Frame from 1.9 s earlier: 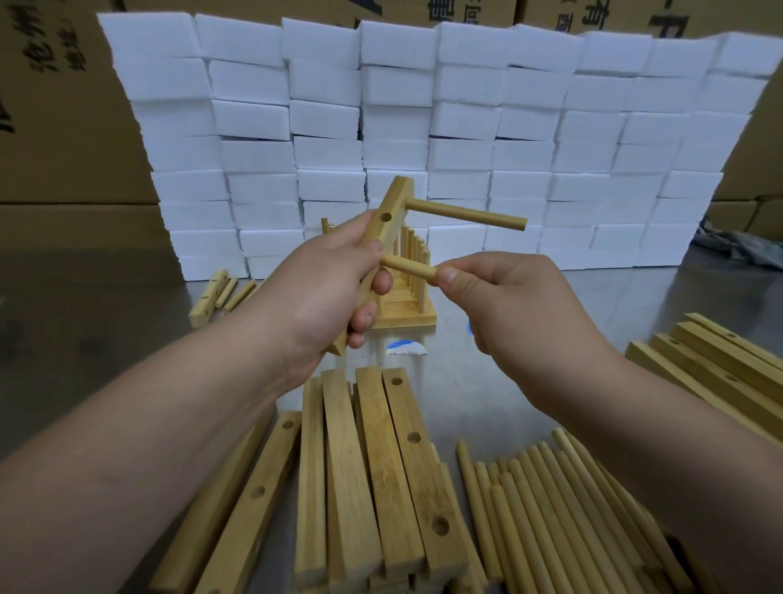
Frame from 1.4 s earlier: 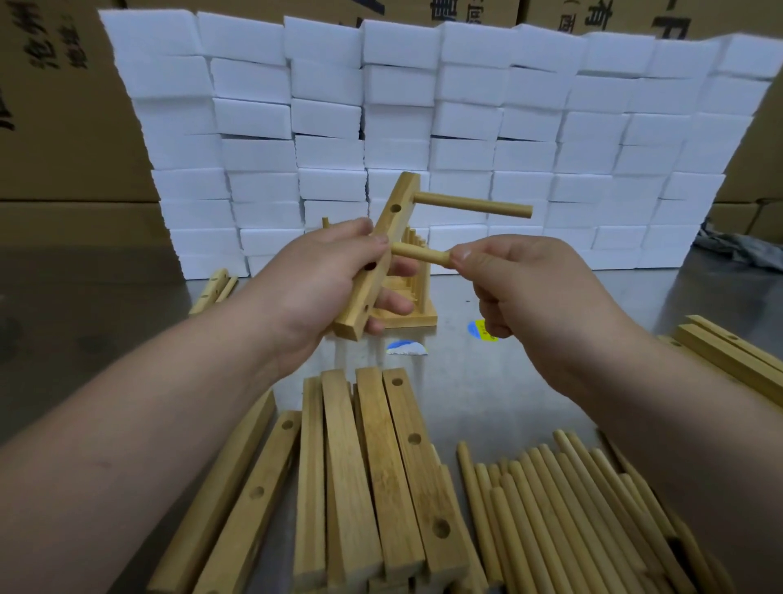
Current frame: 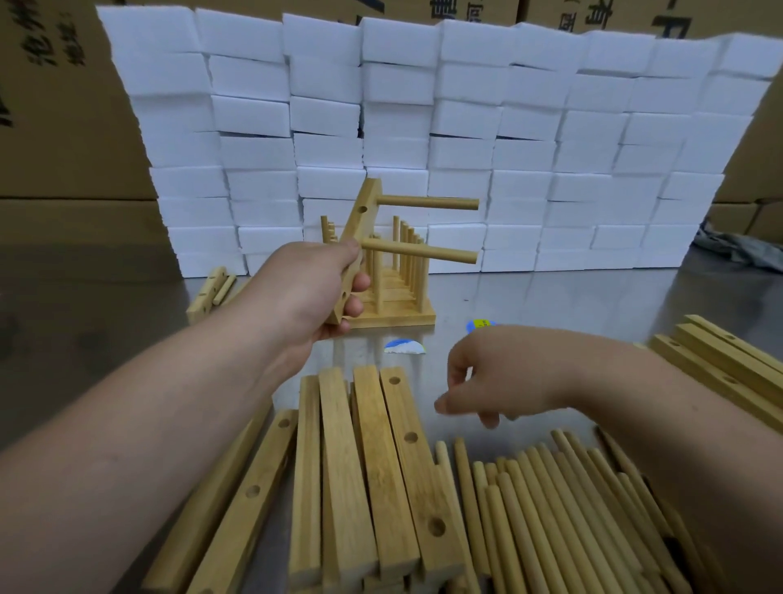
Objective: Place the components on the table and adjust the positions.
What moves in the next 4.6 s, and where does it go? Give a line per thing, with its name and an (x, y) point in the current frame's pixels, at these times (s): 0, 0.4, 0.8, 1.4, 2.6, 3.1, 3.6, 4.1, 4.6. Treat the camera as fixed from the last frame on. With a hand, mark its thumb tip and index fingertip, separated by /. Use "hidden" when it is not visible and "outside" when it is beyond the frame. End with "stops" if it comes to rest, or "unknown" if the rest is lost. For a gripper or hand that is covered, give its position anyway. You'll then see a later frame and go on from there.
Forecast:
wooden block with holes: (355, 249) (354, 250) (351, 250) (355, 258) (358, 249) (362, 231) (375, 236) (344, 232) (364, 255)
round wooden stick: (427, 202) (428, 205) (426, 205) (417, 191) (425, 195) (437, 181) (456, 192) (404, 158) (420, 185)
round wooden stick: (420, 250) (420, 253) (417, 253) (416, 234) (425, 244) (432, 240) (444, 252) (411, 203) (426, 229)
round wooden stick: (472, 506) (470, 512) (466, 445) (409, 269) (404, 302) (402, 306) (402, 308) (408, 278) (410, 271)
left hand: (354, 238)/(371, 254) (353, 238)/(370, 255) (350, 241)/(370, 257) (351, 245)/(378, 257) (357, 240)/(374, 244) (361, 227)/(385, 239) (376, 233)/(400, 244) (342, 216)/(374, 232) (363, 239)/(397, 244)
right hand: (430, 399)/(455, 407) (426, 459)/(442, 454) (434, 393)/(449, 389) (437, 234)/(447, 254) (402, 305)/(378, 304) (392, 304)/(361, 309) (395, 288)/(387, 324) (415, 277)/(409, 285) (405, 255)/(400, 258)

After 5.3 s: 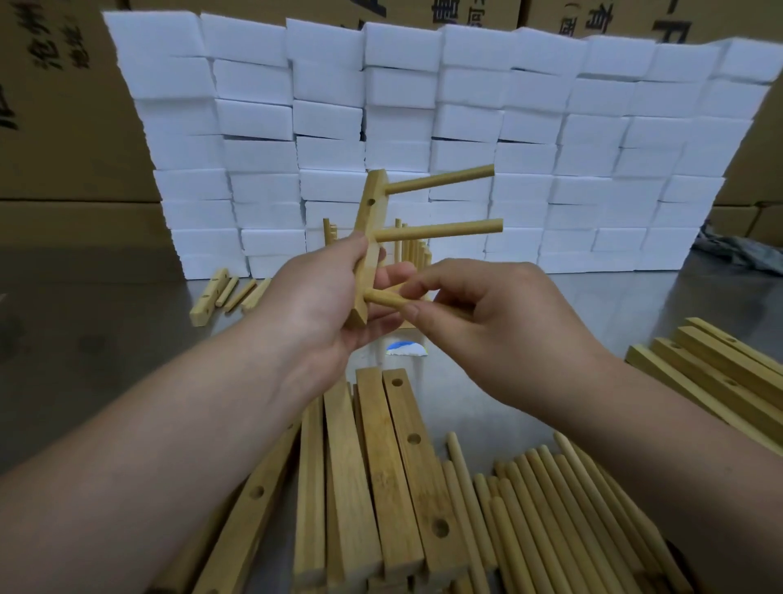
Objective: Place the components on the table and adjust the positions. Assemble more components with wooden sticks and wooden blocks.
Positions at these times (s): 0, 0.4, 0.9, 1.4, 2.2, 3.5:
wooden block with holes: (369, 247) (381, 250) (385, 243) (381, 233) (388, 298) (381, 331)
round wooden stick: (440, 179) (461, 200) (470, 200) (471, 189) (316, 225) (331, 293)
round wooden stick: (439, 230) (451, 255) (457, 260) (449, 248) (397, 225) (378, 293)
round wooden stick: (410, 304) (425, 318) (391, 318) (391, 304) (466, 227) (425, 289)
left hand: (369, 230)/(395, 247) (382, 242)/(406, 255) (378, 237)/(410, 247) (388, 240)/(385, 275) (346, 262)/(369, 293) (341, 333)/(323, 319)
right hand: (395, 306)/(385, 304) (397, 324)/(381, 314) (389, 318)/(372, 322) (387, 285)/(383, 305) (432, 294)/(433, 282) (428, 364)/(421, 351)

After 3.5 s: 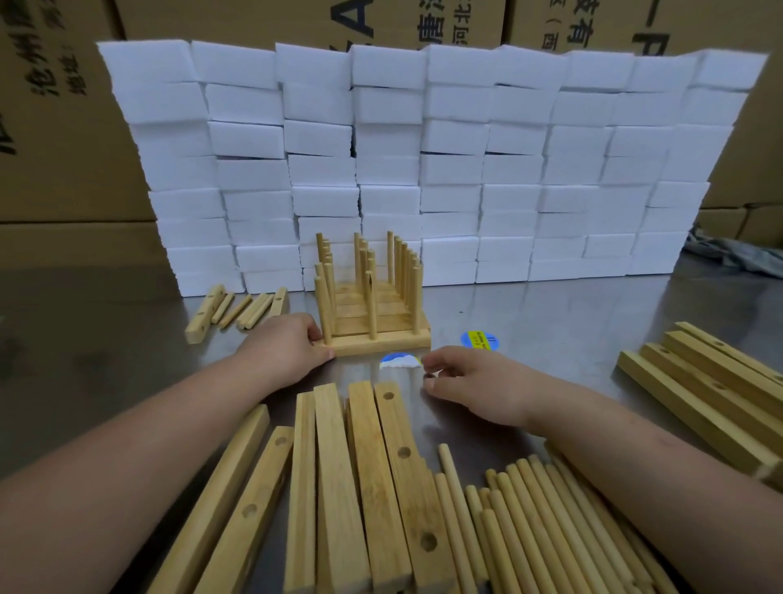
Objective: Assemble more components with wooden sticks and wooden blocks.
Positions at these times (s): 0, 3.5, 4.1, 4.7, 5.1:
wooden block with holes: (414, 485) (458, 487) (437, 375) (472, 354) (467, 368)
round wooden stick: hidden (462, 329) (373, 312) (392, 280) (398, 274)
left hand: (335, 346)/(317, 332) (441, 330)/(443, 329) (358, 298)/(362, 318) (372, 263)/(391, 279) (386, 260)/(401, 270)
right hand: (420, 376)/(413, 362) (389, 399)/(401, 401) (428, 312)/(423, 309) (453, 292)/(424, 279) (443, 263)/(409, 281)

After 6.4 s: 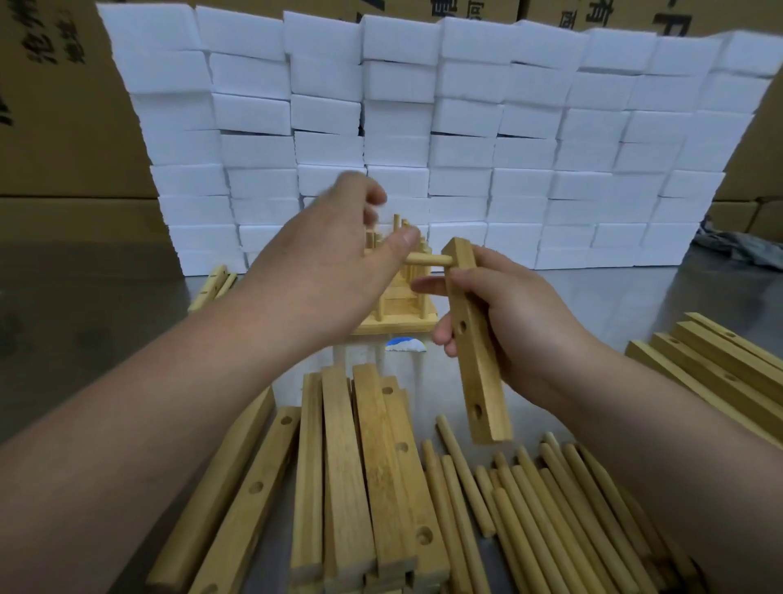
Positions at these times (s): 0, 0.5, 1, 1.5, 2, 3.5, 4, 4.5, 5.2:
wooden block with holes: (476, 339) (524, 292) (527, 287) (510, 292) (505, 295) (536, 276) (544, 267) (535, 269) (537, 259)
round wooden stick: (416, 258) (485, 191) (481, 191) (445, 204) (436, 205) (490, 175) (502, 166) (478, 174) (476, 162)
round wooden stick: hidden hidden (514, 415) (435, 260) (447, 283) (488, 224) (497, 214) (475, 230) (470, 232)
round wooden stick: hidden hidden hidden hidden hidden hidden (531, 358) (489, 311) (486, 323)
right hand: (442, 274)/(429, 246) (514, 229)/(498, 240) (516, 224)/(498, 234) (492, 227)/(465, 239) (485, 223)/(464, 236) (526, 211)/(505, 229) (538, 206)/(515, 219) (524, 202)/(505, 215) (532, 184)/(509, 197)

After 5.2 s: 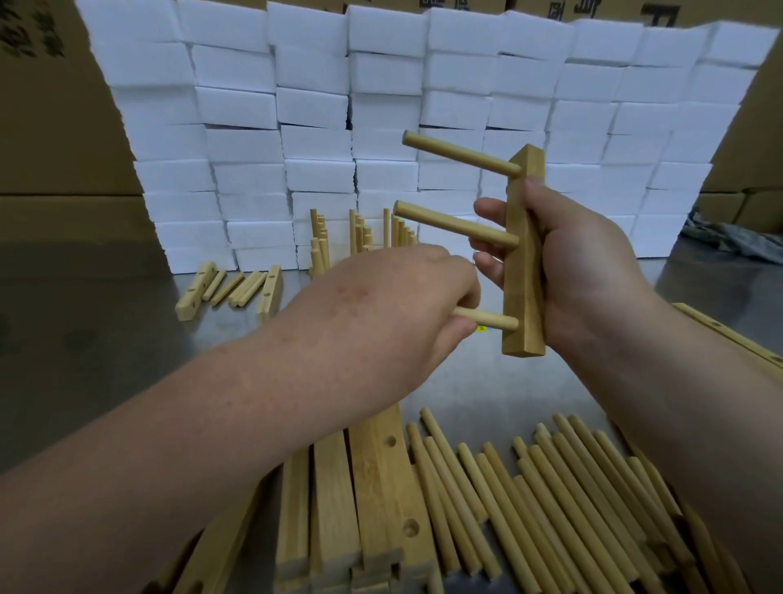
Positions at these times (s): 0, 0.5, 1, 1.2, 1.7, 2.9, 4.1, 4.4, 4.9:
wooden block with holes: (524, 251) (515, 261) (529, 242) (505, 247) (410, 291) (374, 331) stops
round wooden stick: (461, 154) (462, 161) (550, 125) (530, 140) (460, 226) (421, 287) stops
round wooden stick: (456, 225) (451, 233) (503, 170) (475, 182) (401, 235) (372, 291) stops
round wooden stick: (471, 316) (483, 330) (443, 223) (413, 233) (338, 246) (322, 292) (319, 313) stops
round wooden stick: (454, 465) (454, 465) (454, 465) (454, 465) (454, 465) (454, 465) (455, 465) (457, 467) (425, 380)
left hand: (494, 306)/(488, 302) (508, 301)/(485, 300) (478, 279)/(440, 290) (461, 295)/(431, 299) (349, 303)/(340, 304) (324, 321)/(304, 335) (445, 438)/(456, 427) (446, 439)/(447, 435) (421, 375)/(408, 373)
right hand: (517, 176)/(494, 190) (517, 189)/(485, 200) (555, 194)/(545, 199) (535, 205)/(524, 214) (473, 267)/(469, 273) (421, 320)/(415, 323) (427, 369)/(406, 375) (423, 366)/(412, 374) (420, 360)/(411, 371)

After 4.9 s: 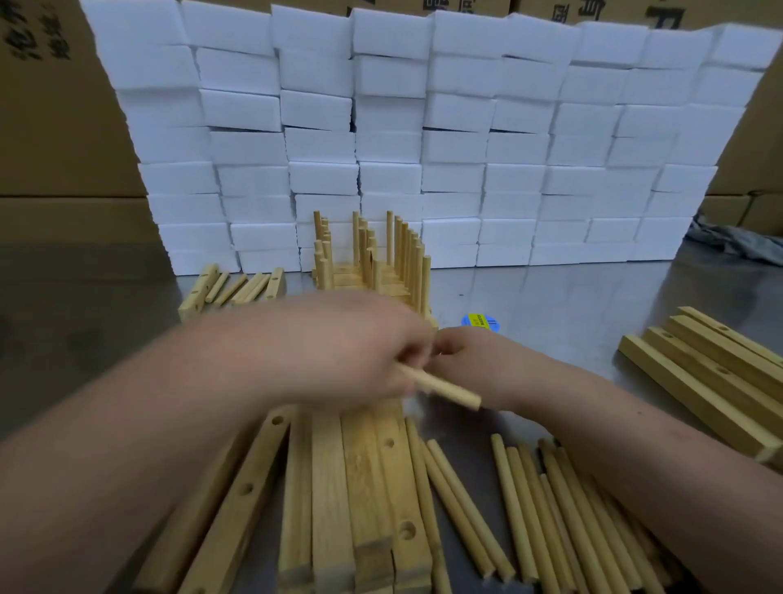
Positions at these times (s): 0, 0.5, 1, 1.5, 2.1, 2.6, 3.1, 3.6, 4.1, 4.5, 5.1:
round wooden stick: (431, 383) (375, 310) (367, 290) (364, 292) (368, 294) (371, 291) (382, 238) (395, 231) (390, 245) (379, 224) (383, 237)
wooden block with holes: (366, 465) (363, 455) (362, 453) (365, 448) (396, 432) (376, 396) (440, 346) (456, 315) (466, 306) (459, 313) (459, 325)
wooden block with holes: (399, 478) (399, 478) (399, 478) (399, 478) (471, 502) (462, 474) (453, 450) stops
left hand: (426, 378)/(412, 376) (372, 296)/(359, 307) (365, 276)/(348, 294) (358, 276)/(342, 294) (361, 275)/(347, 295) (365, 275)/(351, 294) (372, 225)/(366, 247) (389, 225)/(382, 248) (391, 239)/(387, 257) (376, 213)/(382, 227) (387, 225)/(384, 237)
right hand: (424, 363)/(415, 374) (326, 417)/(353, 351) (316, 439)/(315, 366) (310, 451)/(319, 376) (361, 407)/(338, 359) (365, 392)/(371, 376) (420, 301)/(429, 322) (431, 251)/(420, 270) (462, 241)/(438, 256) (447, 252)/(397, 245) (439, 251)/(391, 243)

